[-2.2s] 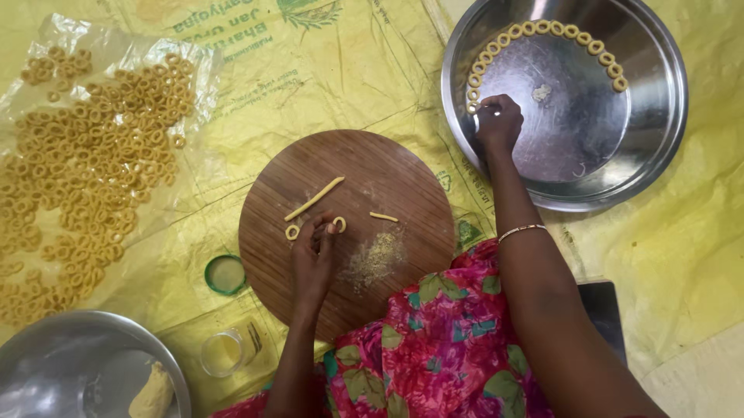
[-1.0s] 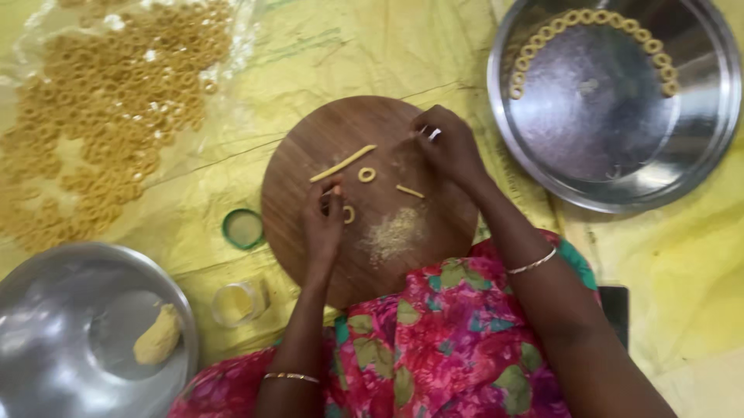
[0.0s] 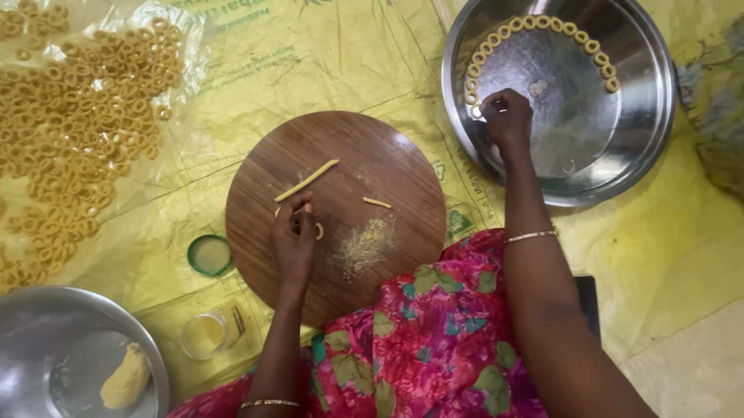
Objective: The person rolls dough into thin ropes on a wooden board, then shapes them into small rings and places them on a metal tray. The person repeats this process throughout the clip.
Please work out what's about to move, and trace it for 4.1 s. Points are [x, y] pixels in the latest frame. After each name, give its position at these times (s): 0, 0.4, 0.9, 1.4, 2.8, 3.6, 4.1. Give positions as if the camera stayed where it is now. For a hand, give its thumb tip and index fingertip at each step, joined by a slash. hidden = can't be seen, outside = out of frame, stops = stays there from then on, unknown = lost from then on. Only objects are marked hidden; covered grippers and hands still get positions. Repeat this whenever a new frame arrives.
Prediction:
small dough ring: [317, 231] [317, 231] [317, 231] [317, 231] [339, 220] [484, 124] [480, 122]
left hand: [308, 209]/[310, 196] [312, 208]/[312, 196] [312, 208]/[313, 197] [312, 209]/[312, 198] [330, 213]/[324, 200] [315, 205]/[309, 193] [312, 204]/[306, 191]
right hand: [485, 107]/[488, 101] [483, 107]/[482, 105] [486, 110]/[482, 104] [488, 113]/[490, 105] [344, 215]/[344, 210] [491, 126]/[497, 124] [491, 125]/[494, 122]

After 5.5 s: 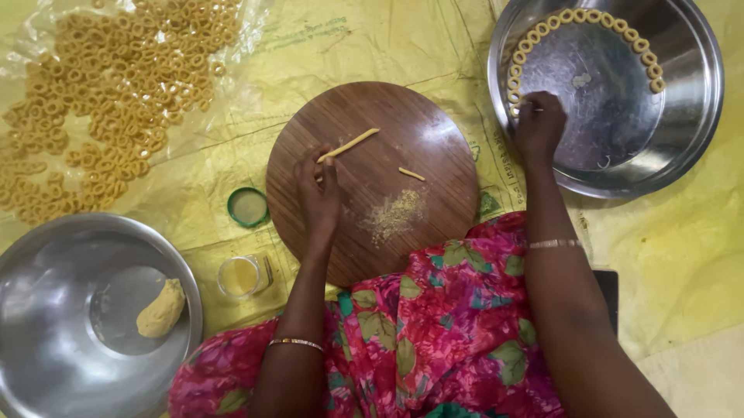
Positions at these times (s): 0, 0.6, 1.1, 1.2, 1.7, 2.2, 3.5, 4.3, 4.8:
small dough ring: [314, 171] [314, 171] [314, 171] [312, 168] [420, 141] [518, 117] [481, 130] stops
long dough rope: [349, 145] [349, 145] [349, 145] [349, 145] [349, 145] [349, 145] [349, 145] [364, 153] [367, 170]
short dough piece: [412, 174] [364, 166] [369, 175] [371, 177] [376, 186] [376, 186] hidden hidden hidden
left hand: [331, 158]/[329, 149] [230, 179]/[234, 164] [253, 176]/[259, 164] [260, 173]/[268, 162] [285, 171]/[289, 163] [303, 177]/[307, 168] [292, 177]/[299, 168] [284, 169]/[288, 162] [281, 159]/[286, 147]
right hand: [526, 102]/[524, 98] [366, 167]/[372, 160] [335, 162]/[333, 154] [324, 164]/[330, 160] [517, 96]/[526, 96] [523, 118]/[528, 119] [366, 196]/[356, 186] [376, 148]/[369, 136] [339, 156]/[335, 119]

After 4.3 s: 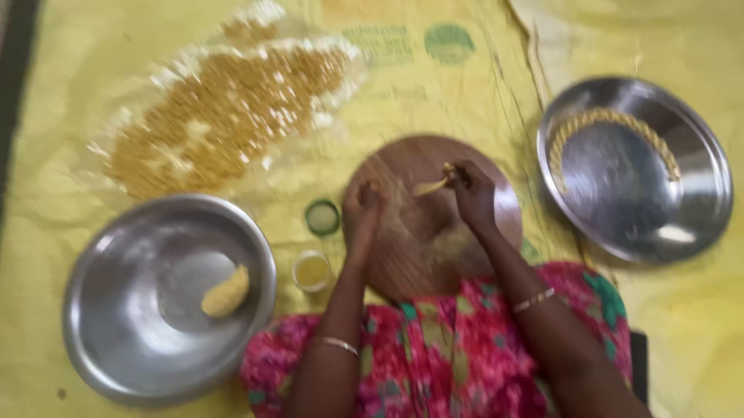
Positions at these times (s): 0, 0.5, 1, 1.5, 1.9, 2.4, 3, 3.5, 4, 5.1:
long dough rope: [435, 185] [437, 197] [439, 210] [460, 199] [457, 197] [452, 195] [446, 193] [453, 189] [457, 206] [447, 195]
left hand: [374, 184]/[376, 180] [379, 172]/[382, 164] [380, 173]/[382, 166] [383, 174]/[386, 169] [385, 174]/[388, 168] [384, 175]/[387, 168] [386, 176]/[391, 168] [388, 178]/[392, 170] [384, 177]/[389, 170] [384, 172]/[389, 166]
right hand: [451, 178]/[447, 168] [417, 182]/[418, 151] [429, 241]/[423, 207] [473, 206]/[464, 192] [424, 141]/[435, 112] [435, 215]/[431, 183] [433, 218]/[423, 198] [442, 193]/[451, 163] [440, 240]/[440, 206] [444, 213]/[449, 186]

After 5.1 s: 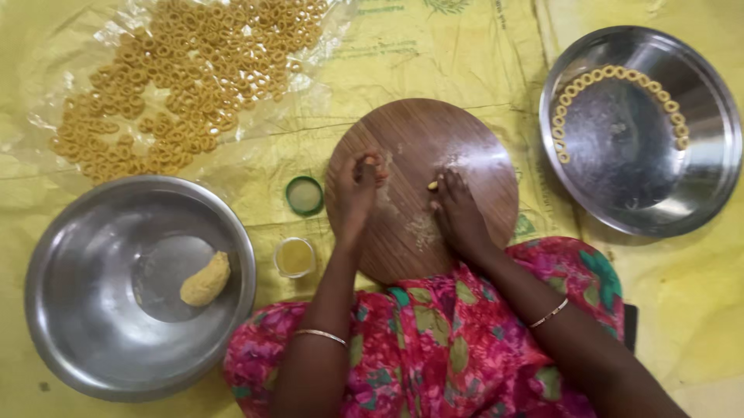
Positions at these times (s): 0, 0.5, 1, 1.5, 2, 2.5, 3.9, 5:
long dough rope: [438, 183] [433, 179] [428, 175] [423, 170] hidden hidden hidden [435, 178]
left hand: [369, 158]/[376, 151] [364, 161]/[370, 155] [365, 186]/[362, 176] [363, 209]/[351, 186] [364, 217]/[352, 191] [362, 211]/[350, 189] stops
right hand: [434, 202]/[440, 172] [400, 178]/[411, 139] [391, 163]/[395, 127] [430, 182]/[425, 175] [410, 128]/[425, 96] [413, 215]/[418, 175] [400, 154]/[420, 118] [433, 176]/[428, 170]

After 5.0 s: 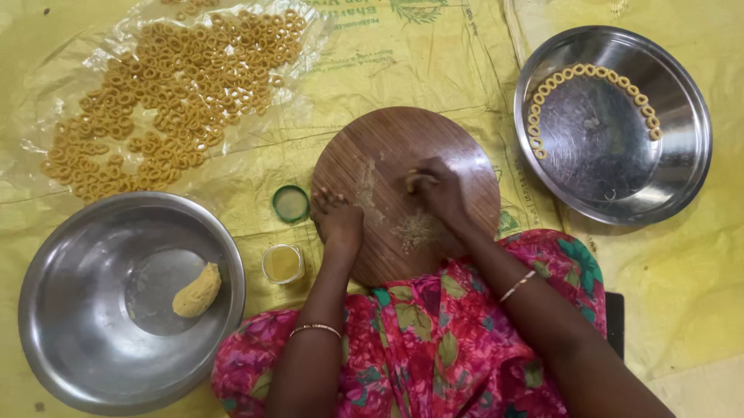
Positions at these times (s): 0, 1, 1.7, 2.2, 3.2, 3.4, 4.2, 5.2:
long dough rope: [420, 178] hidden [403, 172] [403, 177] [403, 186] [403, 173] hidden [398, 178]
right hand: [418, 175]/[412, 170] [391, 202]/[389, 166] [406, 175]/[402, 166] [363, 133]/[372, 98] [383, 220]/[380, 191] [408, 187]/[403, 179] [390, 218]/[393, 173] [391, 209]/[393, 170]

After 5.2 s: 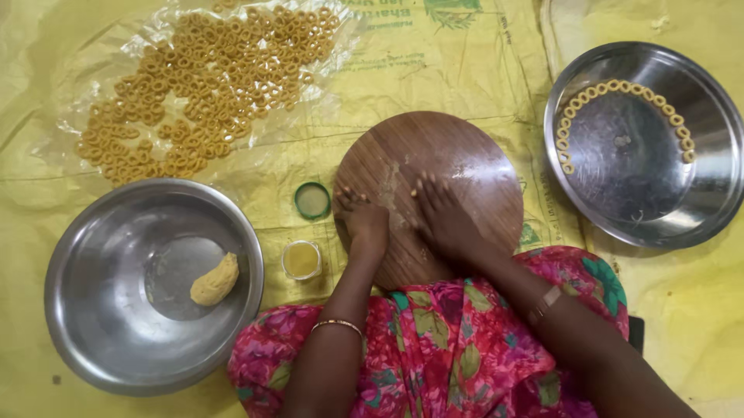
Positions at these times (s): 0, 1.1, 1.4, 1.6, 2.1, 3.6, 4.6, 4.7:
right hand: [413, 222]/[419, 184] [415, 241]/[413, 204] [403, 194]/[410, 158] [418, 237]/[425, 199] [423, 231]/[432, 192] [421, 213]/[431, 175] [408, 249]/[412, 210] [405, 245]/[410, 204]

